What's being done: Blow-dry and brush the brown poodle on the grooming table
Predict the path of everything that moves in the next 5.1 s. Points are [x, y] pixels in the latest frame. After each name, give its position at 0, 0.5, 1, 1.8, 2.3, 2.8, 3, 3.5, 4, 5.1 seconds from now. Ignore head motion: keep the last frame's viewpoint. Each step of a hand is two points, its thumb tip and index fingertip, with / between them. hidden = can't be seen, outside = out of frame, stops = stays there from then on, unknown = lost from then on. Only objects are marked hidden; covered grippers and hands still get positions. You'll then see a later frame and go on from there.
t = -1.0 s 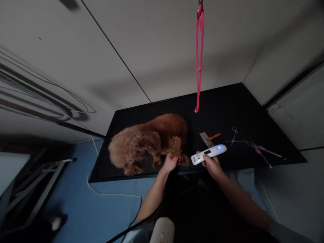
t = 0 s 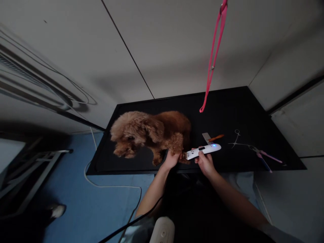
white and black electric pet clipper: [203, 151] [202, 152] [201, 144] [189, 148] [198, 148] [195, 147] [202, 146] [192, 152] [197, 150] [205, 150]
brown poodle: [153, 132] [153, 129] [151, 128] [151, 128] [152, 126] [152, 125] [152, 125] [153, 125] [156, 124] [157, 122]
right hand: [198, 151]/[199, 148] [194, 154]/[197, 149] [198, 148]/[198, 142] [185, 158]/[182, 151] [192, 153]/[193, 146] [189, 153]/[190, 146] [193, 148]/[194, 144] [182, 154]/[185, 149] [187, 156]/[189, 150] [198, 149]/[199, 148]

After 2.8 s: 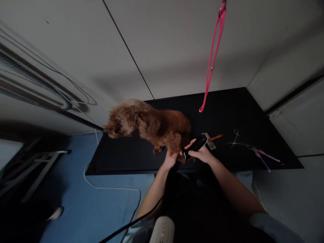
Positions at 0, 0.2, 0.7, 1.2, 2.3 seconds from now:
white and black electric pet clipper: [195, 146] [202, 145] [193, 151] [197, 149] [205, 150]
right hand: [189, 152]/[191, 146] [193, 147]/[195, 144] [183, 153]/[186, 149] [187, 155]/[189, 149] [198, 148]/[199, 148]

